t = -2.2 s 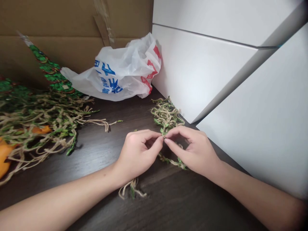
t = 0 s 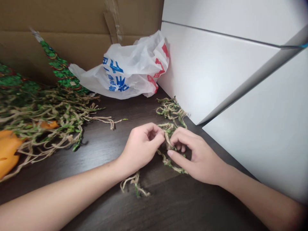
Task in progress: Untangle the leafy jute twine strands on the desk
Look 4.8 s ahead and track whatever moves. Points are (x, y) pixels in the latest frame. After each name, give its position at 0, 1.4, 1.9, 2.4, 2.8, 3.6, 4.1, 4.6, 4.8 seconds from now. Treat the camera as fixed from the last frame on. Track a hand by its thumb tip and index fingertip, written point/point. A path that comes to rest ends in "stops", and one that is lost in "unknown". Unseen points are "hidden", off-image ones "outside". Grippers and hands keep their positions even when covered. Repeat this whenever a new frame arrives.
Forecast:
knotted leafy jute twine strand: (167, 144) (161, 152) (156, 148) (161, 152) (171, 152) (170, 147) (169, 143) stops
left hand: (163, 134)/(164, 140) (160, 122)/(160, 130) (162, 120)/(164, 122) (168, 131)/(167, 124) (173, 144)/(175, 143) (168, 138)/(168, 142) (169, 134)/(168, 139) stops
right hand: (171, 150)/(176, 153) (166, 172)/(156, 171) (179, 131)/(173, 130) (163, 154)/(165, 155) (173, 147)/(177, 151) (175, 143)/(176, 148) (175, 142)/(175, 149) (173, 146)/(172, 146) (171, 146)/(172, 147)

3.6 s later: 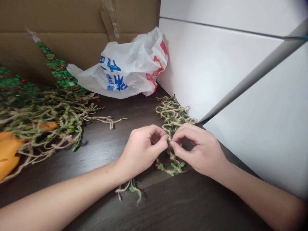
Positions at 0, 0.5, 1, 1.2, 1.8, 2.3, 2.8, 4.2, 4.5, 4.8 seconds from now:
knotted leafy jute twine strand: (169, 146) (169, 142) (168, 143) (169, 143) (170, 141) (168, 140) (166, 140) (163, 137) (161, 133) (160, 130)
left hand: (167, 137)/(168, 141) (169, 133)/(167, 138) (168, 134)/(167, 138) (170, 135)/(168, 138) (172, 136)/(169, 140) (167, 132)/(165, 137) (165, 129)/(164, 133) (165, 125)/(161, 130) (162, 123)/(159, 129) (159, 122)/(158, 127)
right hand: (175, 142)/(176, 147) (174, 141)/(175, 148) (172, 144)/(172, 145) (171, 145)/(172, 146) (174, 141)/(175, 147) (174, 145)/(174, 146) (168, 147)/(173, 151) (177, 164)/(178, 176) (194, 141)/(194, 155) (210, 122)/(221, 146)

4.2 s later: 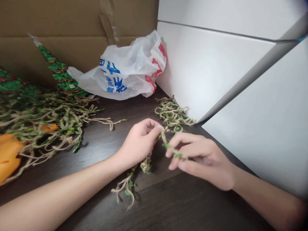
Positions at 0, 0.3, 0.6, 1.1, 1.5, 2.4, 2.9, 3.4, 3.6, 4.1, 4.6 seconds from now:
knotted leafy jute twine strand: (162, 138) (160, 133) (159, 130) (163, 127) (166, 128) (167, 134) (168, 134) (169, 133) (168, 132) (165, 133) (162, 124)
left hand: (165, 126)/(161, 131) (161, 124)/(159, 130) (158, 123)/(157, 128) (169, 128)/(165, 125) (165, 133)/(163, 132) (160, 140)/(164, 143) (164, 140)/(166, 139) (165, 137)/(165, 138) (164, 134)/(164, 137) (163, 133)/(163, 129) (158, 129)/(155, 123)
right hand: (176, 164)/(177, 176) (192, 141)/(192, 155) (207, 122)/(218, 146) (202, 113)/(192, 124) (206, 114)/(186, 114) (175, 135)/(175, 139) (173, 137)/(172, 139) (170, 137)/(172, 139) (171, 132)/(173, 131) (183, 121)/(184, 120) (193, 129)/(218, 112)

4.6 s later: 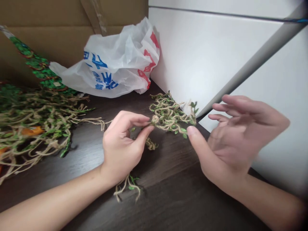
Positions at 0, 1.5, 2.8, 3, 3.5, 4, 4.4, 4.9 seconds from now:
knotted leafy jute twine strand: (155, 123) (162, 147) (165, 143) (165, 145) (166, 144) (165, 142) (166, 143) (164, 141)
left hand: (151, 128)/(148, 122) (167, 140)/(165, 141) (162, 142)/(162, 144) (161, 143)/(163, 146) (163, 147)/(164, 151) (160, 141)/(161, 143) (157, 142)/(159, 144) (158, 138)/(158, 140)
right hand: (189, 127)/(215, 108) (171, 144)/(170, 147) (170, 138)/(169, 142) (171, 140)/(170, 145) (172, 143)/(171, 147) (172, 141)/(173, 142) (172, 141)/(173, 142) (173, 136)/(168, 136)

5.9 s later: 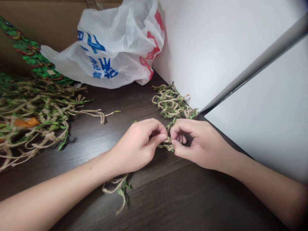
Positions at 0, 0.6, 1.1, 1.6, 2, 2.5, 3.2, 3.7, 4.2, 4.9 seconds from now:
knotted leafy jute twine strand: (168, 141) (167, 135) (170, 135) (167, 135) (167, 135) (166, 140) (167, 137) stops
left hand: (163, 135)/(166, 140) (169, 128)/(168, 131) (172, 138)/(173, 122) (166, 135)/(169, 119) (167, 135)/(168, 121) (168, 137)/(167, 124) (173, 132)/(169, 122) (171, 132)/(167, 118) (176, 134)/(173, 124) (176, 138)/(171, 122)
right hand: (176, 141)/(176, 144) (173, 134)/(174, 135) (175, 136)/(177, 138) (174, 135)/(176, 138) (173, 136)/(174, 139) (173, 141)/(175, 143) (171, 140)/(172, 142) (171, 139)/(173, 141) (174, 141)/(180, 144) (175, 139)/(177, 141)

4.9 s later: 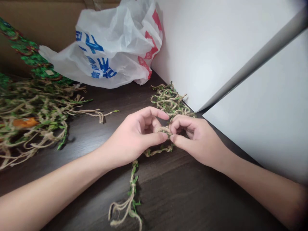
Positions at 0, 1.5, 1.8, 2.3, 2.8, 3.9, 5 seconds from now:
knotted leafy jute twine strand: (166, 135) (164, 134) (162, 130) (166, 131) (165, 130) (162, 125) (163, 126)
left hand: (173, 137)/(169, 121) (162, 136)/(164, 119) (162, 123)/(159, 112) (170, 132)/(166, 121) (166, 121)/(162, 109) (160, 127)/(160, 113) (159, 123)/(149, 146)
right hand: (173, 137)/(175, 139) (173, 133)/(173, 130) (170, 134)/(168, 127) (175, 129)/(171, 124) (172, 133)/(170, 127) (176, 129)/(175, 120) (189, 113)/(194, 103)

